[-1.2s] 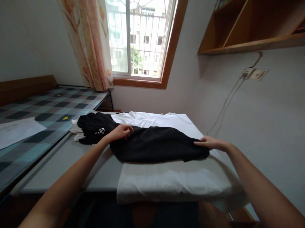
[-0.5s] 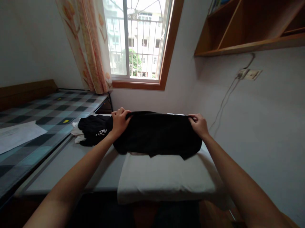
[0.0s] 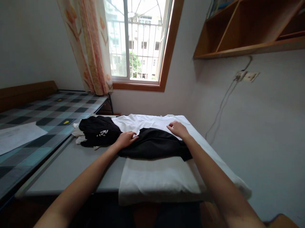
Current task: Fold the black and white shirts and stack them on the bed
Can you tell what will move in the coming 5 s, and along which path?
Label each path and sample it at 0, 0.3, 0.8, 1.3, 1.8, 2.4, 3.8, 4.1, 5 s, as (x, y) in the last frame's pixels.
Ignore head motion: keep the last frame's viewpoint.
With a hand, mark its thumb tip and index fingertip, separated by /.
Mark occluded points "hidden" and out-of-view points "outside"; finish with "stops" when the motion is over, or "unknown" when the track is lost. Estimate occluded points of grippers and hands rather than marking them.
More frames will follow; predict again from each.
left hand: (138, 137)/(137, 137) (137, 139)/(135, 140) (136, 136)/(137, 134) (133, 135)/(132, 135) (127, 137)/(127, 133) (127, 128)/(126, 127) (125, 128)/(127, 123) (127, 128)/(128, 126) (132, 134)/(134, 134)
right hand: (167, 127)/(168, 130) (156, 131)/(156, 131) (163, 128)/(164, 127) (167, 126)/(166, 123) (168, 126)/(167, 124) (170, 125)/(171, 125) (166, 125)/(169, 125) (166, 126)/(168, 125) (164, 127)/(165, 125)

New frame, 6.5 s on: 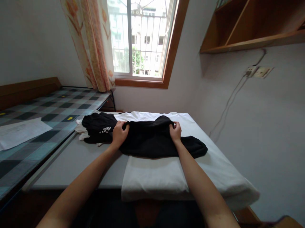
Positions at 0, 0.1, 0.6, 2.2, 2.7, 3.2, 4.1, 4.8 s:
black Nike T-shirt: (155, 138) (155, 138) (162, 140) (171, 135) (170, 101) (194, 105) (171, 156) (167, 153)
left hand: (129, 124)/(129, 124) (129, 124)/(130, 124) (138, 127)/(144, 130) (141, 125)/(144, 122) (138, 80)/(138, 78) (127, 32)/(141, 50) (144, 109)/(143, 110) (149, 118)/(147, 115)
right hand: (171, 124)/(171, 123) (170, 124)/(169, 122) (144, 133)/(145, 136) (200, 140)/(194, 137) (212, 79)/(211, 76) outside/(271, 48) (198, 115)/(199, 113) (177, 118)/(180, 116)

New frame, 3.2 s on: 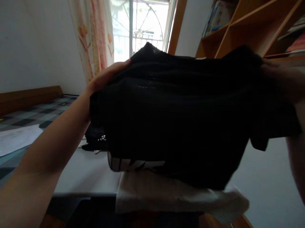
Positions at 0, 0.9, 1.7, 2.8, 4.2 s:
black Nike T-shirt: (181, 117) (165, 165) (162, 162) (158, 155) (163, 158)
left hand: (129, 64)/(139, 74) (141, 118)/(140, 119) (146, 126)/(144, 123) (140, 117)/(138, 117) (129, 123)/(131, 121)
right hand: (254, 64)/(232, 78) (189, 125)/(190, 123) (172, 127)/(174, 126) (172, 117)/(172, 116) (195, 133)/(194, 135)

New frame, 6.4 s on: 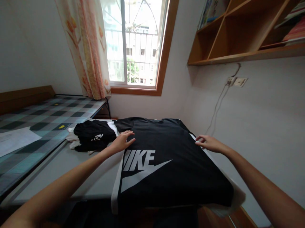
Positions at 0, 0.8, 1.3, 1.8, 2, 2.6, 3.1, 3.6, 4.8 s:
left hand: (135, 140)/(135, 136) (132, 137)/(134, 133) (110, 130)/(107, 128) (104, 123)/(101, 122) (118, 133)/(113, 128) (118, 135)/(114, 129) unknown
right hand: (193, 144)/(195, 143) (161, 134)/(160, 132) stops

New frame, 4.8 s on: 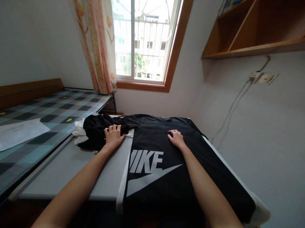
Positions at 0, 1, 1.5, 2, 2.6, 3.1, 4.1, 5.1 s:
black T-shirt with small white lettering: (99, 131) (99, 131) (99, 132) (122, 134) (155, 138) stops
right hand: (168, 135)/(168, 132) (168, 135)/(168, 132) (168, 135)/(168, 132) (168, 135)/(168, 132) (174, 124)/(171, 126) (183, 127)/(180, 126) (178, 126)/(179, 124) (177, 127)/(175, 126)

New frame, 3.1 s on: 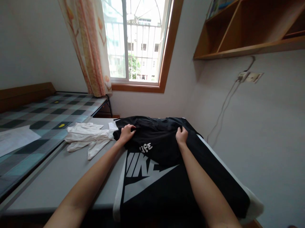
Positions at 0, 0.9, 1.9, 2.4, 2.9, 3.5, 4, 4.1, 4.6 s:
black T-shirt with small white lettering: (153, 139) (152, 139) (152, 138) (152, 139) (152, 139) (149, 137) (152, 125) (153, 117) (180, 70)
left hand: (135, 130)/(136, 129) (141, 134)/(141, 130) (137, 133)/(139, 130) (134, 129)/(132, 129) (133, 129)/(132, 123) (124, 124)/(123, 122) (123, 108)/(129, 108) (129, 95)/(121, 92) (144, 51)/outside
right hand: (179, 127)/(176, 126) (173, 126)/(174, 125) (173, 127)/(171, 127) (173, 127)/(170, 127) (174, 126)/(168, 125) (170, 128)/(170, 126) (174, 112)/(164, 114) (183, 98)/(171, 98) (260, 62)/(220, 59)

